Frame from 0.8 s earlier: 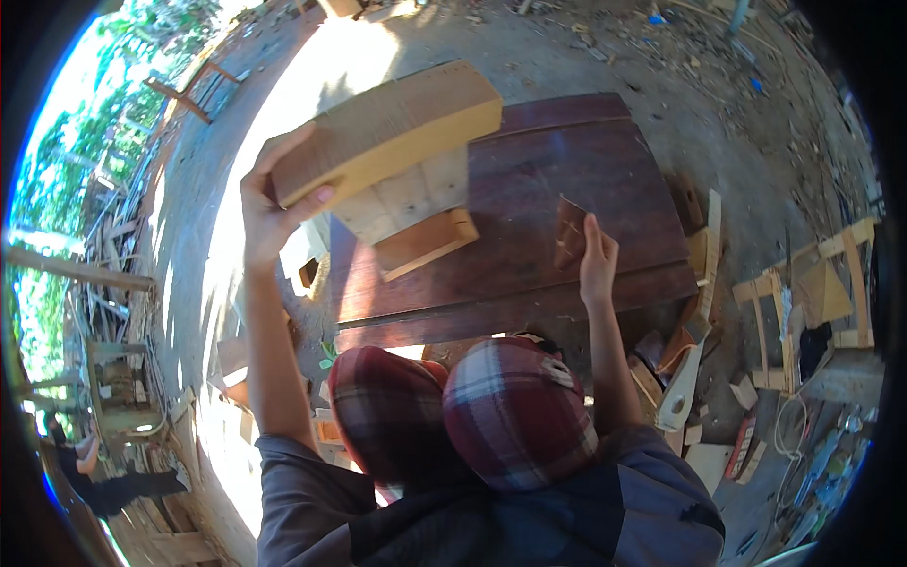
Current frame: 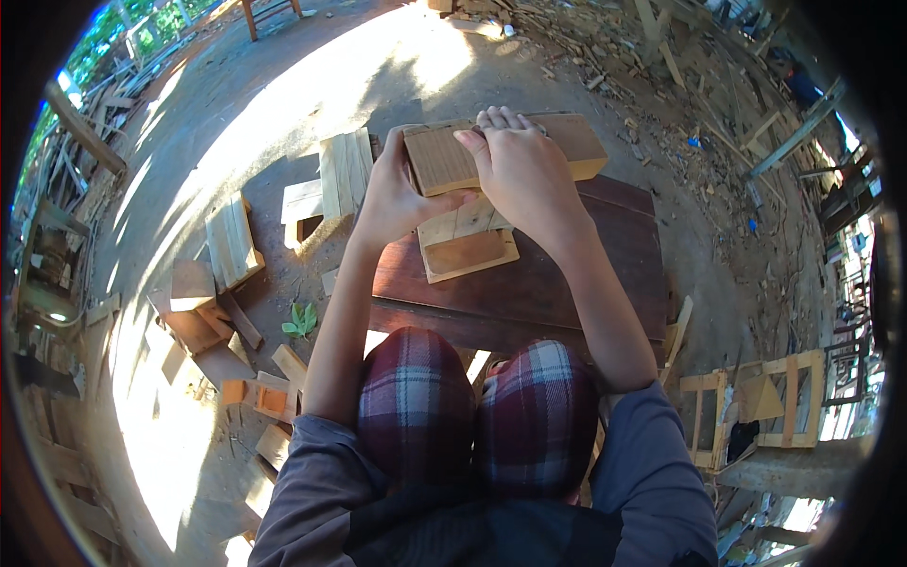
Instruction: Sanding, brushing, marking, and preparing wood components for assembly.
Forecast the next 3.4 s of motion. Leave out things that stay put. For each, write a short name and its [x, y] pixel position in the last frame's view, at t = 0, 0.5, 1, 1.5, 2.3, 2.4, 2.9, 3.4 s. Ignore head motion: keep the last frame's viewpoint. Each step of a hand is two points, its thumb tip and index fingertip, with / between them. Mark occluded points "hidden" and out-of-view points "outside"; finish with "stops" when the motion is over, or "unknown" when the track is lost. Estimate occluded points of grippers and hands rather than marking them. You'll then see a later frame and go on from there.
light wooden box-like assembly: [482, 187] [498, 175] [466, 180] [501, 173] [471, 184] [488, 170] [488, 162] [496, 159]
brown sandpaper piece: [507, 133] [490, 134] [473, 136] [455, 138] hidden hidden hidden hidden
left hand: [468, 199]/[430, 134] [462, 187]/[438, 131] [471, 195]/[430, 139] [457, 190]/[421, 141] [475, 194]/[428, 142] [465, 193]/[423, 144] [449, 190]/[413, 145] [458, 203]/[423, 137]
right hand: [462, 132]/[484, 123] [395, 171]/[405, 128] [464, 141]/[475, 133] [410, 154]/[431, 137] [503, 134]/[516, 150] [439, 162]/[457, 166] [412, 177]/[425, 163] [432, 193]/[426, 160]

